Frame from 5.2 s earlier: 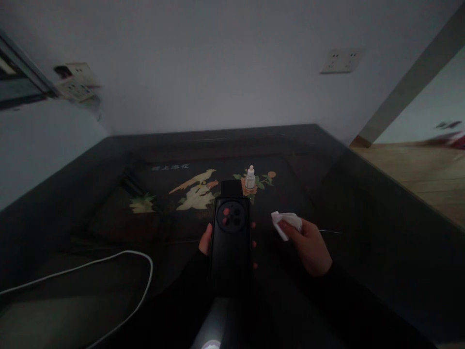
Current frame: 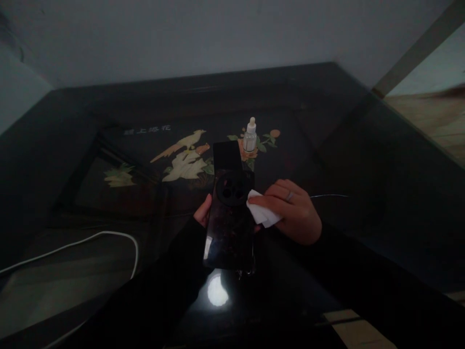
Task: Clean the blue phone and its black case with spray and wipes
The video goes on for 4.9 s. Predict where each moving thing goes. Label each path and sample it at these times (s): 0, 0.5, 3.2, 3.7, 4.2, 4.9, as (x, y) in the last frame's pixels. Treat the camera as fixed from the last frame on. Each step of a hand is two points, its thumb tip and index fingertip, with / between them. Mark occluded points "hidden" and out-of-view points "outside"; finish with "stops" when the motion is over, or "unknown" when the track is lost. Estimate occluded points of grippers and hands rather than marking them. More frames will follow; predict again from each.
black phone with round camera module: (231, 217) (238, 227) hidden hidden (235, 221) (233, 221)
white wipe: (262, 209) (273, 193) (227, 244) (241, 227) (238, 259) (257, 227)
left hand: (213, 194)/(236, 191) (221, 198)/(252, 199) unknown
right hand: (260, 208)/(248, 202) (274, 193)/(261, 188) (224, 241)/(218, 238) (236, 227)/(230, 223) (235, 250)/(229, 248) (252, 226)/(243, 221)

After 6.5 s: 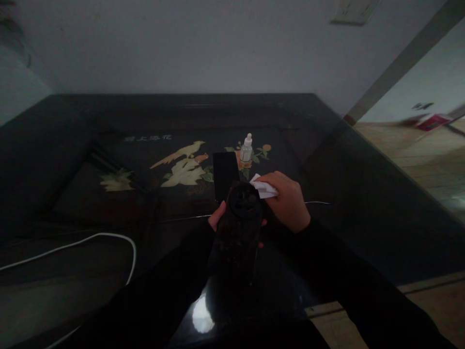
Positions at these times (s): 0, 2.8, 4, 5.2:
black phone with round camera module: (238, 230) (232, 219) (232, 218) hidden
white wipe: (263, 187) (233, 285) (259, 207) (234, 222)
left hand: (225, 199)/(252, 203) (214, 195)/(247, 197) (215, 195)/(234, 188) unknown
right hand: (267, 192)/(254, 189) (230, 263)/(226, 263) (260, 204)/(251, 200) (232, 215)/(225, 213)

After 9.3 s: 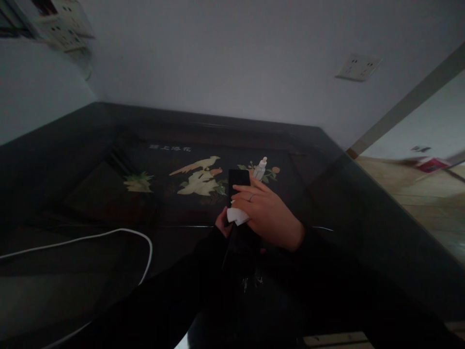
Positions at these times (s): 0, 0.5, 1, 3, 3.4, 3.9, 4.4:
black phone with round camera module: (247, 231) (243, 229) (240, 227) hidden (213, 184) (207, 188) (207, 188)
white wipe: (237, 215) (229, 272) (254, 283) (294, 215) (293, 214) stops
right hand: (242, 208)/(233, 207) (228, 261)/(220, 255) (254, 276)/(250, 279) (292, 216)/(282, 213) (290, 214)/(283, 214) stops

